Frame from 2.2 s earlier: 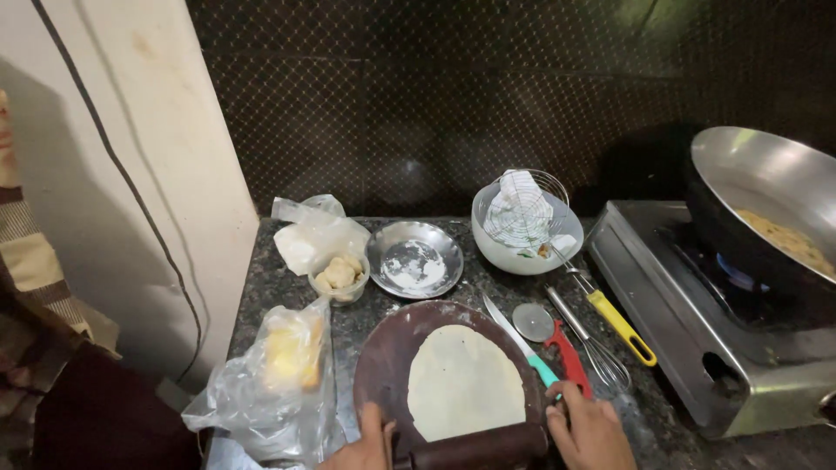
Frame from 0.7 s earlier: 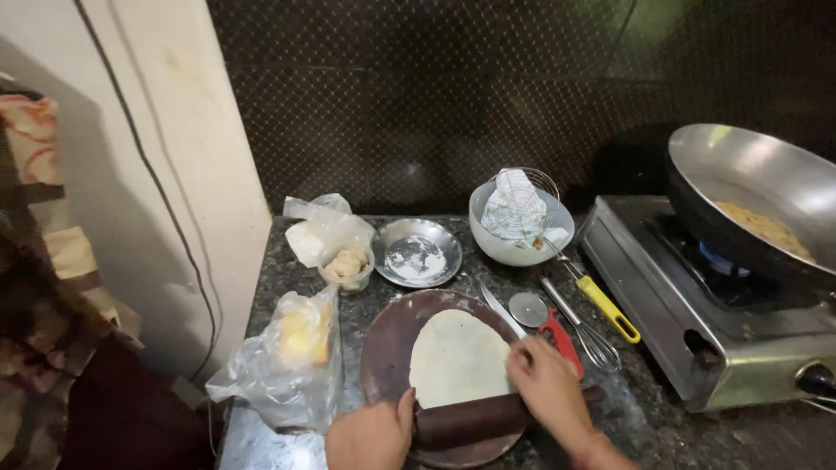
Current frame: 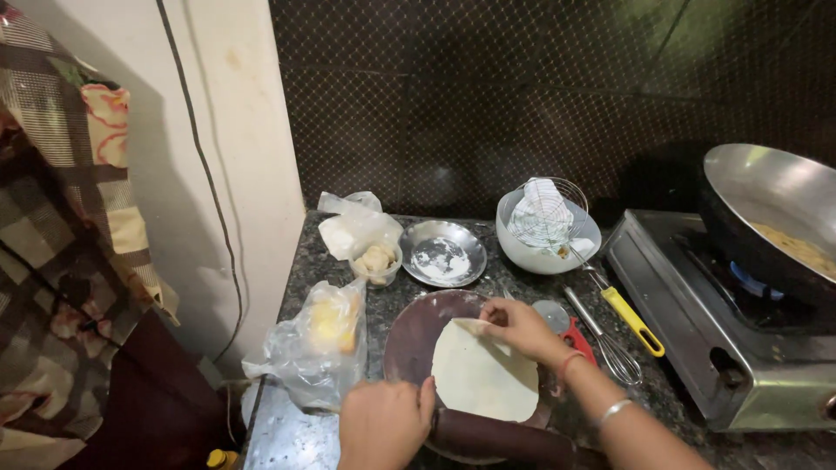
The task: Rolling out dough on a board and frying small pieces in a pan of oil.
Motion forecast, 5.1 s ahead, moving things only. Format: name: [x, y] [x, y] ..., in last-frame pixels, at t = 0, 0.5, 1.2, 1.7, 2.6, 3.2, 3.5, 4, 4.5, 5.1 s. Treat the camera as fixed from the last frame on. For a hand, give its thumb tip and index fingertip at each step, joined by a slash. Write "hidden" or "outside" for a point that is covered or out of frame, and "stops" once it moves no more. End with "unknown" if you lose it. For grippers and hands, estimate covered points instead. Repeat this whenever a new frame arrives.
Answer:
dark wooden rolling pin: [503, 440] [509, 441] [467, 372] [457, 334] [471, 392] [496, 401] [485, 403] [468, 341] [466, 345] [478, 344]
flat round dough sheet: [483, 372] [512, 307] [452, 362] [454, 366] [459, 406] [510, 300] [466, 347] stops
left hand: [432, 382]/[407, 407] [436, 386]/[411, 409] [397, 347]/[380, 373] [405, 297]/[396, 299] [413, 350]/[390, 361] [438, 353]/[411, 351] [426, 359]/[403, 359] [409, 297]/[398, 298] [409, 309]/[396, 311] [409, 319]/[397, 341]
right hand: [484, 329]/[487, 326] [509, 271]/[497, 269] [529, 349]/[530, 346] [504, 293]/[511, 290] [484, 361]/[493, 374] [521, 282]/[516, 270] [530, 377]/[514, 382] [524, 306]/[530, 308] [516, 314]/[525, 320] [532, 311]/[538, 317]

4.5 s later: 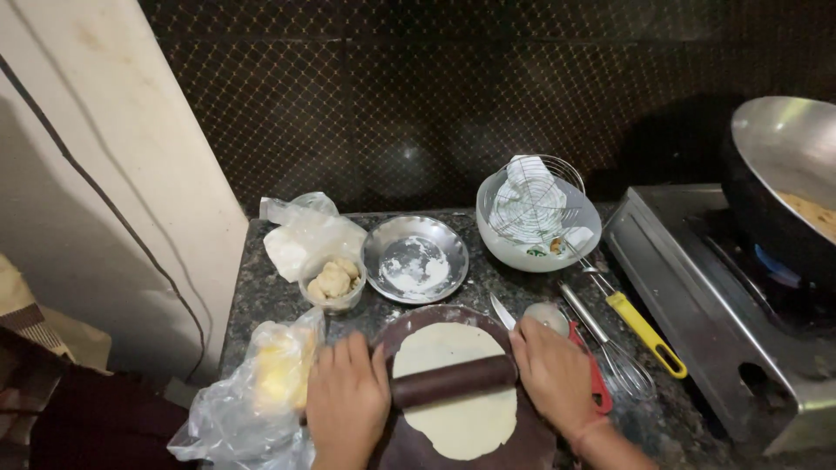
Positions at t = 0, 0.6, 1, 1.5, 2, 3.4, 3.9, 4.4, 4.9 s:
dark wooden rolling pin: [453, 383] [468, 373] [458, 348] [482, 410] [432, 372] [490, 466] [497, 455] [496, 455] [444, 359]
flat round dough sheet: [455, 393] [452, 384] [451, 387] [445, 383] [453, 387] [440, 374] [456, 340] [455, 395] [454, 398]
left hand: [380, 347]/[364, 352] [383, 354]/[373, 378] [383, 316]/[372, 328] [394, 413]/[384, 422] [343, 371]/[337, 370] [404, 451]/outside [410, 449]/outside [409, 463]/outside [358, 317]/[346, 327]
right hand: [510, 335]/[522, 339] [530, 325]/[538, 330] [511, 293]/[517, 298] [548, 361]/[552, 368] [480, 315]/[482, 289] [455, 334]/[454, 321] [448, 281]/[434, 279] [552, 363]/[533, 376] [493, 311]/[504, 308]

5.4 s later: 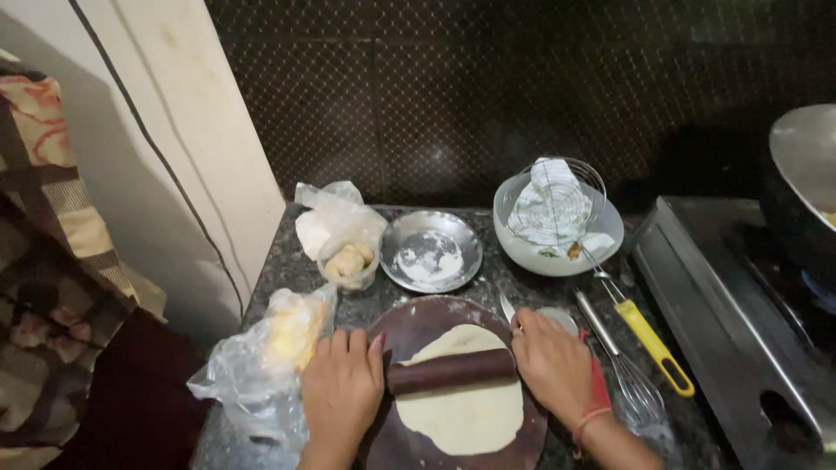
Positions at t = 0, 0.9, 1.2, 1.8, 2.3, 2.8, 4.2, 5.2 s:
dark wooden rolling pin: [452, 372] [472, 433] [474, 438] [473, 455] [478, 462] [468, 454] [460, 385] [468, 423]
flat round dough sheet: [460, 393] [467, 423] [476, 414] [473, 432] [480, 419] [507, 337] [451, 362] [472, 315]
left hand: [378, 340]/[363, 350] [392, 377]/[368, 409] [390, 381]/[357, 411] [392, 393]/[362, 419] [399, 393]/[363, 417] [390, 377]/[365, 405] [390, 344]/[373, 370] [386, 369]/[370, 393]
right hand: [517, 332]/[523, 332] [491, 402]/[475, 389] [502, 374]/[484, 364] [501, 414]/[482, 413] [504, 381]/[488, 383] [520, 290]/[504, 278] [485, 341]/[495, 313] [479, 288]/[460, 272]

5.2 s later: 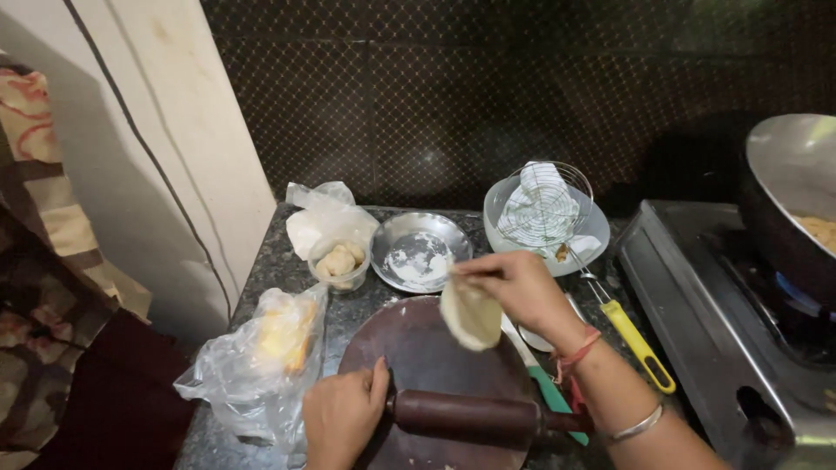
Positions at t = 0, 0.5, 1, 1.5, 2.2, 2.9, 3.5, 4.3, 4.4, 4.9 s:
dark wooden rolling pin: [466, 416] [465, 419] [458, 330] [449, 379] [465, 363] [448, 341] [452, 405] [474, 447] stops
flat round dough sheet: [470, 311] [457, 357] [457, 366] [452, 357] [455, 363] [451, 366] [447, 363] [460, 368] [470, 359] [435, 372]
left hand: [385, 364]/[369, 389] [382, 364]/[368, 391] [396, 271]/[384, 278] [379, 348]/[359, 352] [386, 330]/[371, 346] [364, 311]/[356, 300] [369, 383]/[346, 408] [390, 393]/[365, 414] stops
right hand: [478, 283]/[459, 267] [542, 382]/[526, 374] [526, 296]/[529, 295] [524, 356]/[531, 358] [542, 318]/[546, 317] [508, 306]/[514, 313] [488, 330]/[491, 319] [479, 324]/[470, 324] [488, 304]/[479, 304] [526, 373]/[510, 399]

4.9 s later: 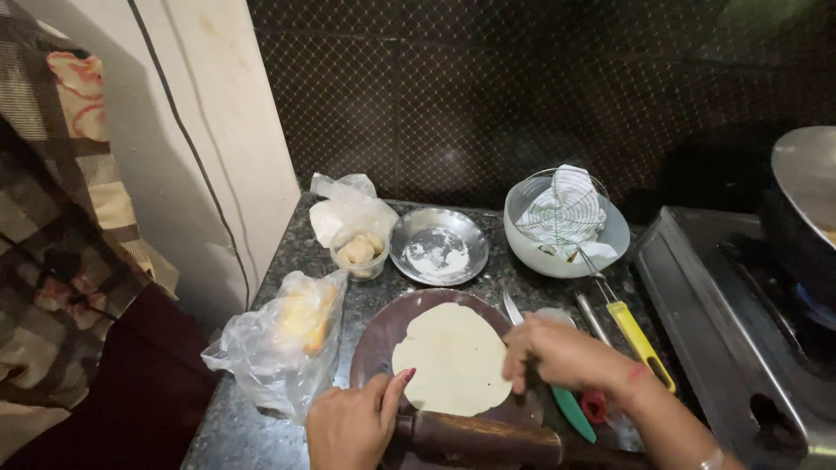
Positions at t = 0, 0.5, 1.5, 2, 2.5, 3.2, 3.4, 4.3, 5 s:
dark wooden rolling pin: [486, 439] [458, 332] [439, 388] [429, 354] [452, 434] [471, 334] [478, 355] [466, 408] [493, 420]
left hand: [405, 377]/[386, 393] [383, 285]/[371, 300] [351, 363]/[339, 387] [348, 334]/[353, 319] [378, 414]/[355, 419] [401, 296]/[401, 272] [408, 314]/[389, 305] [378, 398]/[362, 407] [418, 369]/[396, 396]
right hand: [541, 369]/[524, 393] [513, 288]/[517, 288] [506, 352]/[513, 355] [480, 306]/[487, 306] [525, 390]/[535, 391] [538, 284]/[542, 287] [548, 307]/[554, 309] [547, 379]/[550, 368] [455, 306]/[465, 293]

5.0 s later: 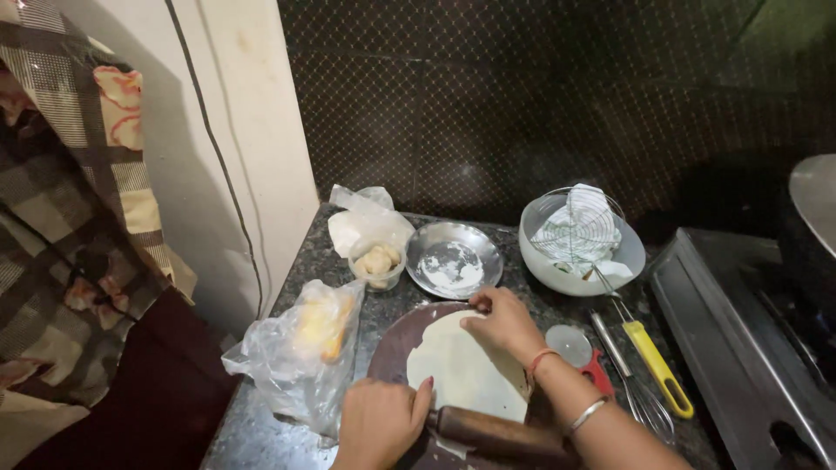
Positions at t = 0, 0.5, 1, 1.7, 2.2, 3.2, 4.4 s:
dark wooden rolling pin: [504, 437] [482, 460] [495, 468] [478, 360] [475, 351] [477, 370] [446, 403]
flat round dough sheet: [468, 373] [477, 379] [452, 335] [460, 372] [458, 367] [462, 369] [453, 367]
left hand: [430, 382]/[406, 409] [423, 405]/[401, 427] [417, 406]/[402, 427] [409, 303]/[398, 309] [423, 300]/[409, 294] [407, 321]/[393, 318] [354, 377]/[334, 409]
right hand: [466, 320]/[476, 308] [495, 327]/[484, 331] [510, 358]/[479, 356] [546, 335]/[549, 334] [539, 325]/[546, 325] [553, 343]/[558, 352] [524, 365]/[535, 375]

